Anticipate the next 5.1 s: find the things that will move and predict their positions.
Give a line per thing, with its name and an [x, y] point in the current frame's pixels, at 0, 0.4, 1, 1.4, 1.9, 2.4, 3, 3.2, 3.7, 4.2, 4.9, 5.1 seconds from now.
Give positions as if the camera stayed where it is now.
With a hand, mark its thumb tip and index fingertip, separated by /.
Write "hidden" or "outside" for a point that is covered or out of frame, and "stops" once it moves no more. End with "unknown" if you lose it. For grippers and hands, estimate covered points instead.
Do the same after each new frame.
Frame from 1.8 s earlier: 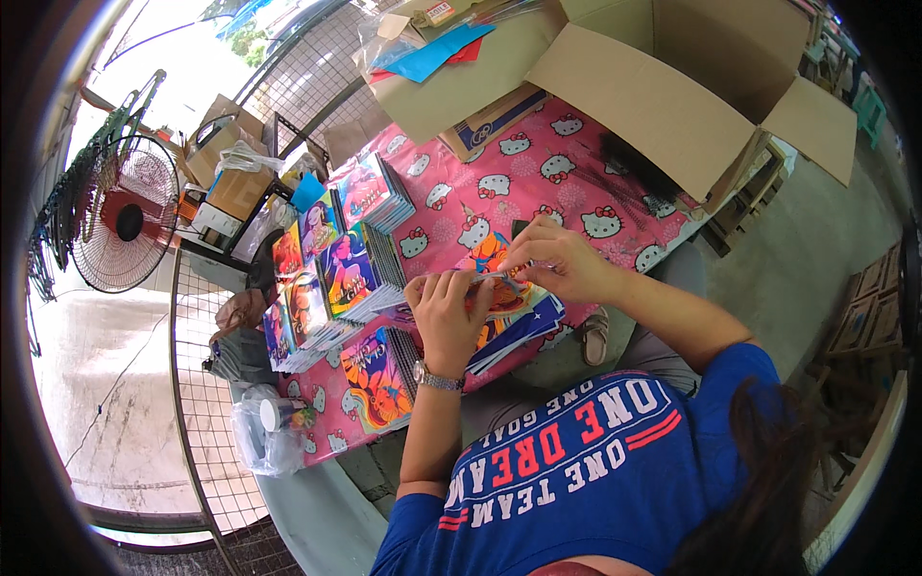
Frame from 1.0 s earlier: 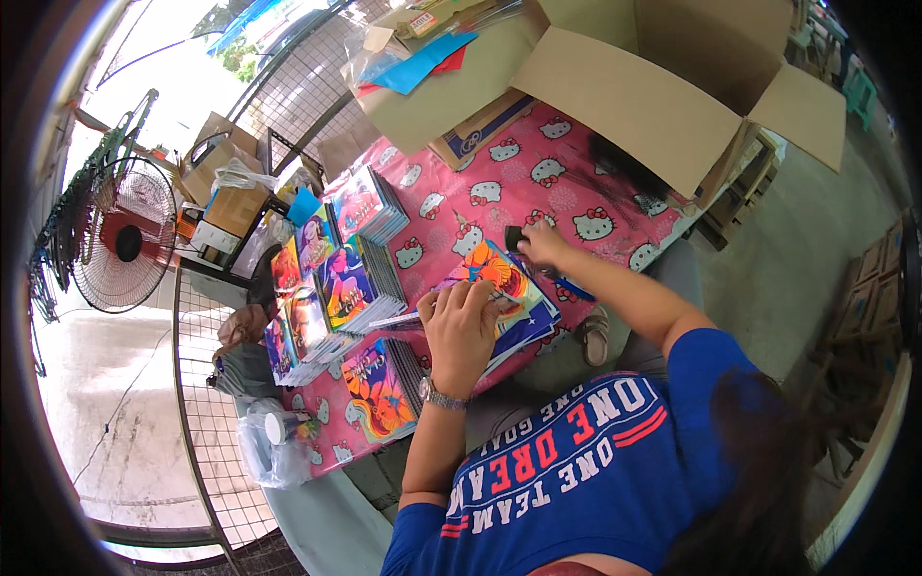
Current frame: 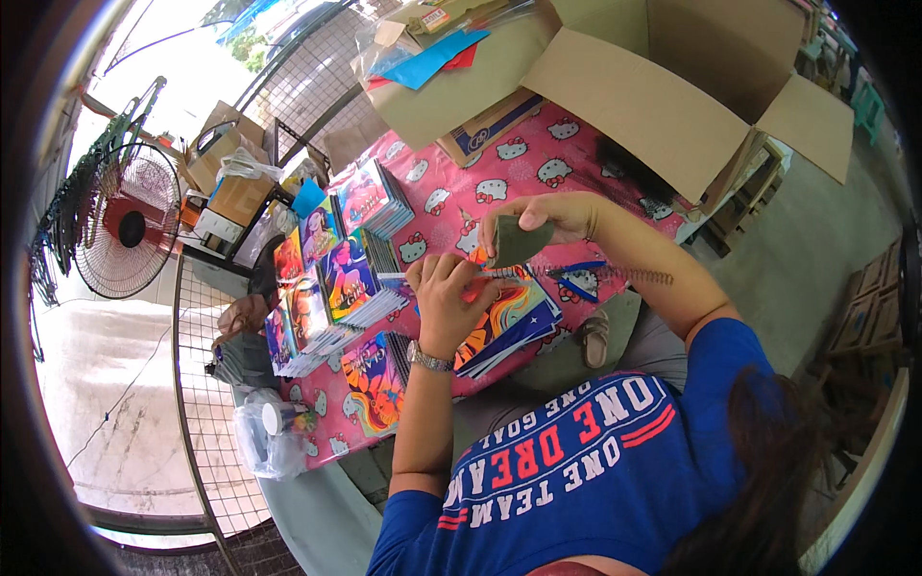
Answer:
colorful Glam Girl notebook: [458, 278] [458, 271] [458, 272] [471, 293] [466, 300] [472, 303] [479, 296] [475, 295] [437, 276] [443, 265] [451, 264] [437, 280]
dark green rubber pad: [519, 240] [511, 238] [481, 243] [481, 272] [466, 265] [454, 254] [440, 268] [456, 264] [535, 232] stops
blue-handled pliers: [575, 278] [575, 278] [575, 278] [575, 278] [575, 278] [575, 278] [575, 278] [575, 278] [571, 281] [466, 295] [441, 307] [439, 319]
black spiral binding coil: [583, 272] [558, 274] [535, 256] [534, 282] [514, 293] [505, 292] [488, 281] [482, 277] [422, 240] [432, 241] [438, 251] [425, 264]
left hand: [497, 286]/[476, 276] [488, 283]/[471, 270] [457, 281]/[434, 270] [467, 301]/[441, 291] [473, 303]/[444, 290] [450, 304]/[425, 293] [444, 299]/[427, 290] [435, 298]/[421, 293] [402, 289]/[406, 293] [414, 287]/[408, 290] [422, 304]/[417, 297] [405, 316]/[402, 312]
right hand: [514, 245]/[499, 262] [506, 251]/[488, 255] [472, 242]/[457, 252] [479, 280]/[470, 278] [462, 268]/[461, 275] [448, 255]/[444, 275] [427, 265]/[427, 275] [442, 267]/[453, 262] [573, 290]/[569, 258] [493, 321]/[472, 278] [459, 340]/[440, 302] [459, 340]/[442, 312]

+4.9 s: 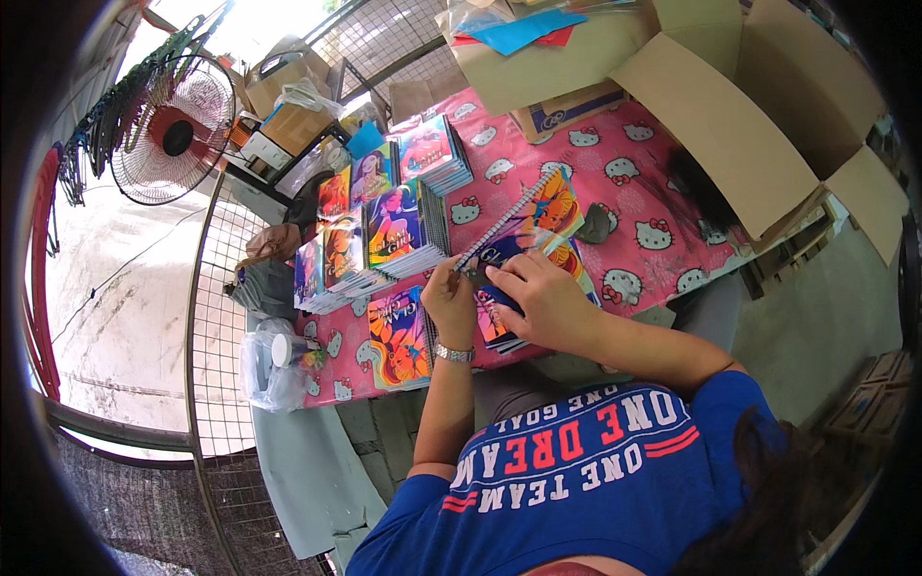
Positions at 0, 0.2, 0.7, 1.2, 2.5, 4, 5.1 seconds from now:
colorful Glam Girl notebook: [521, 230] [507, 243] [396, 335] stops
colorful Glam Girl notebook: [539, 293] [539, 293] [539, 293] [539, 293] [519, 250] stops
dark green rubber pad: [595, 223] [595, 223] [595, 223] [595, 223] hidden [565, 235] [544, 240]
blue-handled pliers: [493, 274] [487, 286] [622, 289] stops
black spiral binding coil: [507, 216] [492, 225] [422, 329] [433, 318] stops
black spiral binding coil: hidden hidden hidden hidden [600, 267] [626, 272] [574, 247]
left hand: [468, 267]/[465, 259] [449, 276]/[446, 271] [368, 372]/[362, 371] [378, 325]/[371, 318] [527, 256]/[510, 247] [540, 270]/[521, 253] [531, 265]/[504, 247]
right hand: [501, 312]/[491, 269] [501, 311]/[490, 280] [621, 252]/[625, 241] [671, 198]/[674, 194] [569, 246]/[562, 242] [564, 248]/[544, 249] [543, 241]/[527, 244]

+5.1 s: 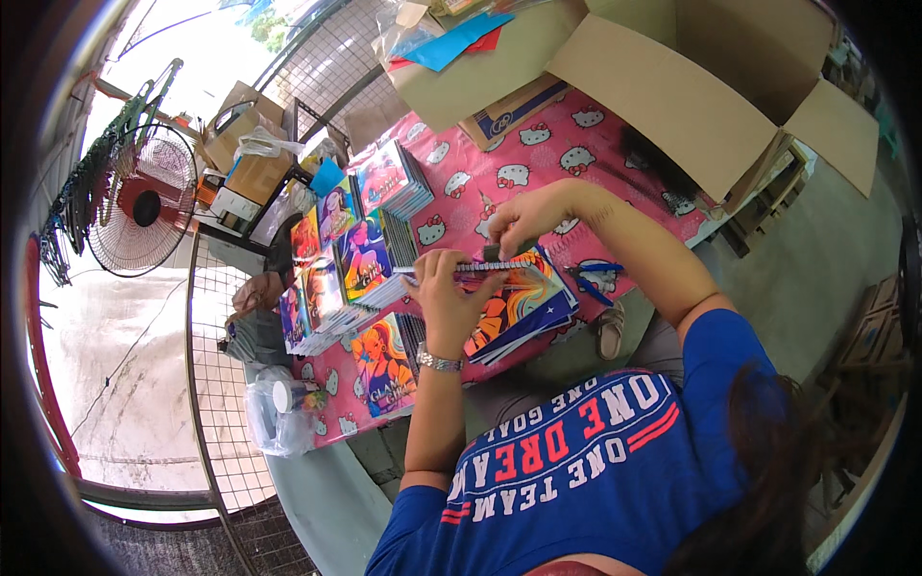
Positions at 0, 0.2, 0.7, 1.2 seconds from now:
colorful Glam Girl notebook: [467, 269] [471, 271] [481, 271] [485, 278]
dark green rubber pad: [503, 251] [486, 243] [482, 243] [473, 250]
black spiral binding coil: [530, 253] [538, 256] [525, 260] [514, 266]
left hand: [494, 279]/[464, 266] [477, 277]/[451, 266] stops
right hand: [497, 255]/[485, 259] [488, 256]/[475, 254] [481, 239]/[463, 249] [464, 258]/[454, 266]

